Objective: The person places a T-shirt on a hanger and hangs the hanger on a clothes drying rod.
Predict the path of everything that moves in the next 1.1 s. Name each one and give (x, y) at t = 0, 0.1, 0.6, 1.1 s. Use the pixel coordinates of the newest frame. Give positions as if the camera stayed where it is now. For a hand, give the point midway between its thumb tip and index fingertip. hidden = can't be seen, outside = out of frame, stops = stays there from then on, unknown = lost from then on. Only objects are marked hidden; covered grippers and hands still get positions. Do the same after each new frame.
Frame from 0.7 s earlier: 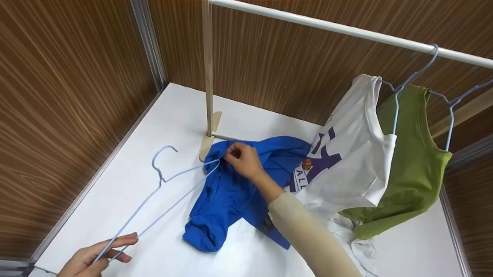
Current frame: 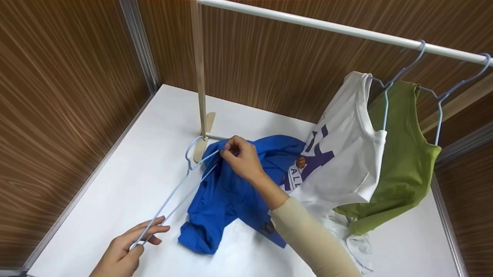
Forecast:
light blue wire hanger: (186, 178) (190, 177) (206, 174) hidden
left hand: (159, 233) (165, 230) (191, 220) unknown

